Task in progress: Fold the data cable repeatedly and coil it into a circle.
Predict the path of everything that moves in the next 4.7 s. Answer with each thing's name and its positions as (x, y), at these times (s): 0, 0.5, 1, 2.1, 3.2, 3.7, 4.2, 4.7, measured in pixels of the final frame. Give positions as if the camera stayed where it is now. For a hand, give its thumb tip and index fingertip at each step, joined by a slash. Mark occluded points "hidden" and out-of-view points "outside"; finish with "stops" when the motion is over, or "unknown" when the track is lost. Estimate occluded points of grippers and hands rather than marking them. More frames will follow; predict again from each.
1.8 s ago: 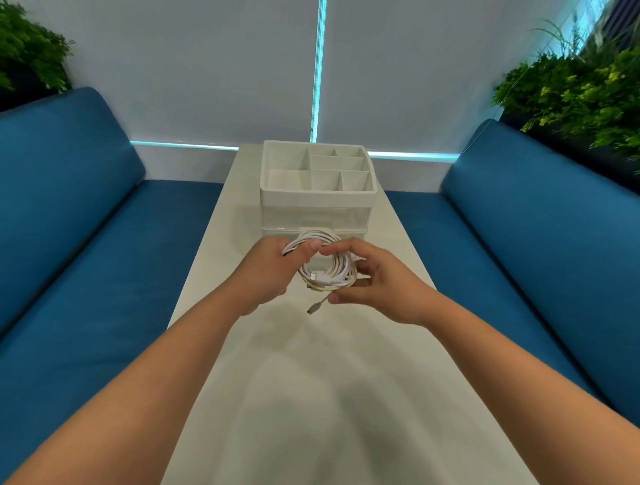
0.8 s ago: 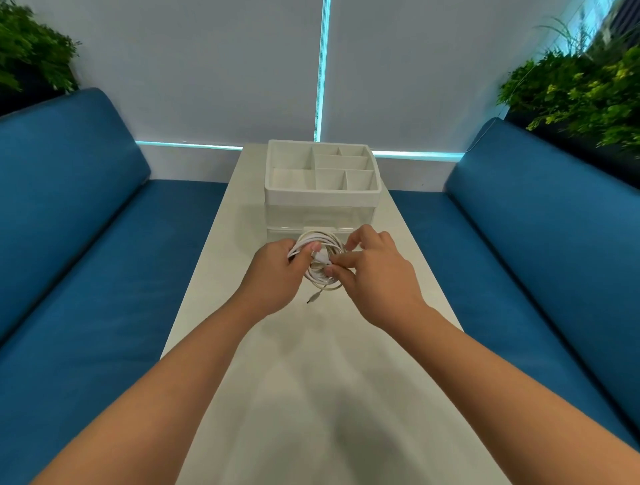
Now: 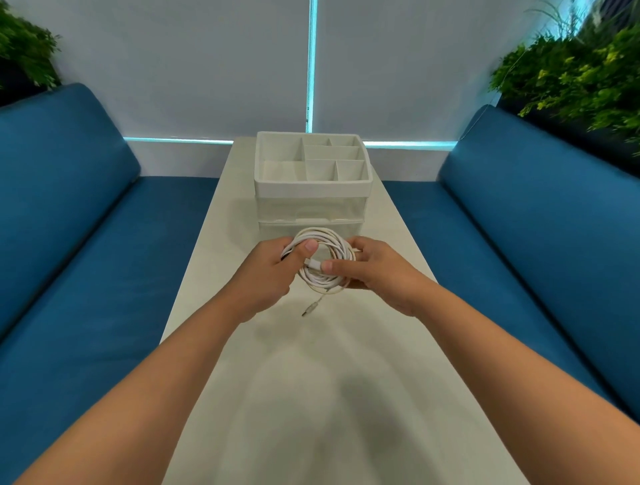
coiled white data cable: (323, 259) (329, 274) (330, 269) (333, 263) (346, 277) (349, 280) (345, 282) (354, 280)
left hand: (313, 237)/(314, 258) (322, 265)/(319, 275) (330, 262)/(326, 266) (319, 246)/(322, 256) (338, 247)/(334, 271) (327, 243)/(319, 265) (329, 245)/(334, 262) (335, 249)/(339, 275)
right hand: (321, 268)/(327, 250) (326, 277)/(331, 264) (325, 275)/(326, 258) (353, 252)/(329, 257) (329, 277)/(331, 270) (337, 264)/(331, 271) (334, 274)/(327, 271) (331, 278)/(335, 274)

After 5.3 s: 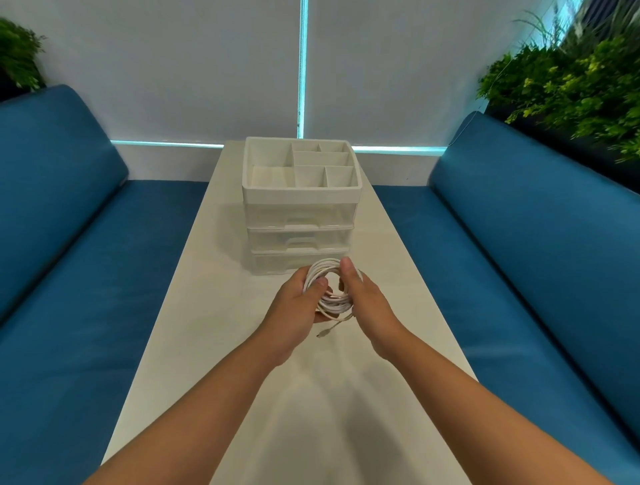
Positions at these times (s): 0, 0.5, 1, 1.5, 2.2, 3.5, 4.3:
coiled white data cable: (331, 286) (331, 313) (334, 306) (334, 308) (328, 303) (332, 293) (324, 312)
left hand: (321, 276)/(334, 266) (325, 295)/(331, 284) (287, 269)/(298, 274) (312, 313)/(326, 316) (292, 298)/(297, 304) (327, 288)/(303, 285) (319, 314)/(314, 294)
right hand: (343, 257)/(325, 274) (326, 309)/(322, 310) (338, 301)/(333, 305) (336, 305)/(327, 301) (322, 306)/(316, 291) (333, 278)/(323, 272) (324, 310)/(316, 301)

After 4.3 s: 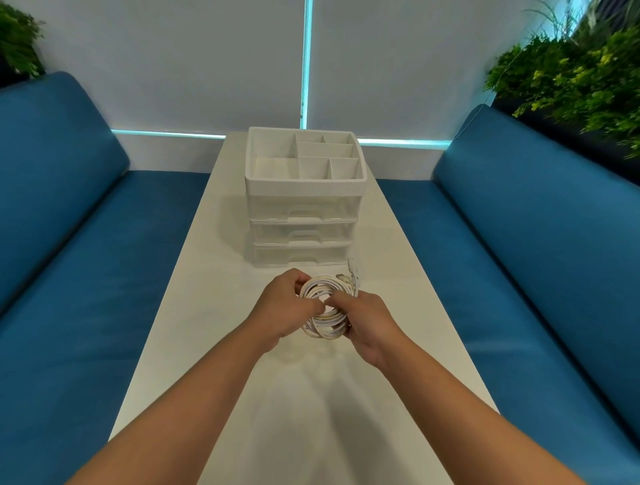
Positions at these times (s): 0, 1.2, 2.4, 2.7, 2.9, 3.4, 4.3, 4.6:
coiled white data cable: (327, 306) (319, 322) (321, 312) (326, 307) (322, 305) (321, 303) (322, 307) (321, 312)
left hand: (322, 308)/(317, 288) (320, 321)/(336, 305) (317, 287)/(329, 288) (317, 297)/(331, 279) (313, 292)/(322, 277) (319, 280)/(334, 282) (314, 278)/(325, 280) (313, 278)/(324, 289)
right hand: (327, 304)/(319, 295) (324, 314)/(312, 312) (313, 308)/(310, 297) (327, 291)/(330, 281) (323, 292)/(323, 280) (316, 290)/(315, 277) (315, 302)/(317, 283) (322, 311)/(309, 297)

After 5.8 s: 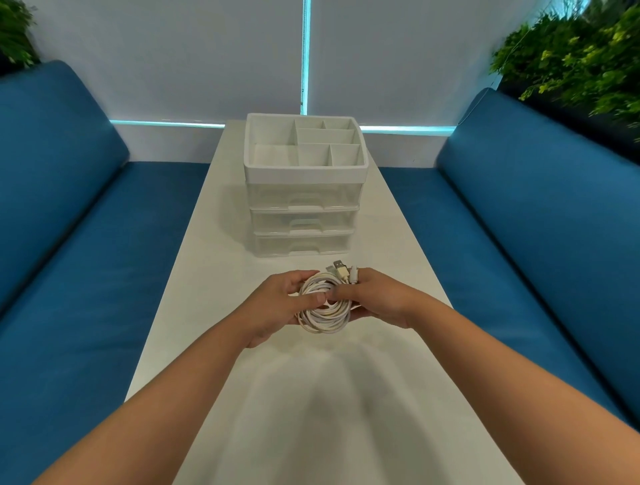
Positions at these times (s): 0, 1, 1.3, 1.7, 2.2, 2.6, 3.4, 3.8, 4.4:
coiled white data cable: (325, 302) (320, 295) (319, 298) (310, 293) (313, 296) (308, 300) (318, 292) (317, 288) (314, 284)
left hand: (328, 298)/(329, 274) (319, 288)/(318, 258) (323, 285)/(327, 267) (310, 271)/(315, 261) (309, 269)/(318, 266) (309, 270)/(319, 273) (308, 263)/(322, 269) (311, 252)/(325, 259) (317, 257)/(321, 268)
right hand: (326, 294)/(317, 290) (329, 273)/(313, 280) (330, 266)/(311, 274) (335, 259)/(325, 275) (343, 252)/(336, 265) (348, 249)/(348, 259) (341, 263)/(332, 273) (327, 274)/(326, 286) (312, 281)/(309, 291)

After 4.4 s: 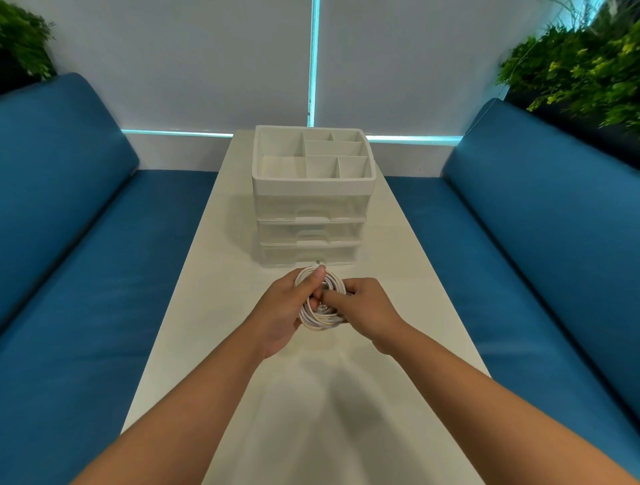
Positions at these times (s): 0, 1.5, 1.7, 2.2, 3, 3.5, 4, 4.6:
left hand: (324, 271)/(328, 282) (308, 287)/(327, 277) (324, 287)/(334, 273) (332, 291)/(334, 275) (338, 321)/(340, 283) (332, 308)/(337, 282) (341, 326)/(339, 282) (337, 308)/(341, 280)
right hand: (319, 295)/(316, 306) (328, 288)/(331, 274) (332, 285)/(323, 270) (341, 284)/(337, 283) (342, 282)/(341, 289) (342, 287)/(339, 286) (349, 270)/(347, 273) (349, 263)/(347, 266)

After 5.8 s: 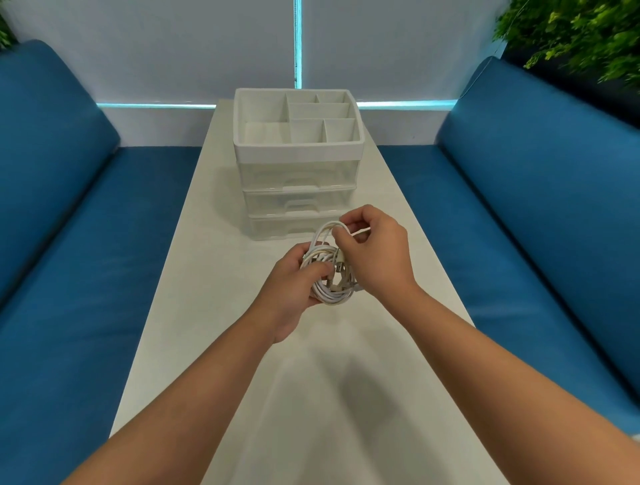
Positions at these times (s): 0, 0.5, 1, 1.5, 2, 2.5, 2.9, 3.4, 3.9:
coiled white data cable: (329, 268) (324, 261) (328, 262) (325, 255) (321, 256) (320, 256) (323, 263) (323, 260) (324, 267)
left hand: (330, 267)/(335, 249) (320, 259)/(324, 240) (333, 269)/(327, 241) (343, 257)/(330, 239) (326, 266)/(325, 239) (322, 260)/(321, 240) (320, 270)/(326, 244) stops
right hand: (340, 225)/(340, 222) (325, 229)/(335, 225) (331, 224)/(340, 223) (331, 226)/(338, 224) (335, 253)/(331, 228) (326, 257)/(330, 230) (327, 273)/(329, 249) (328, 265)/(327, 240) (333, 247)/(322, 235)

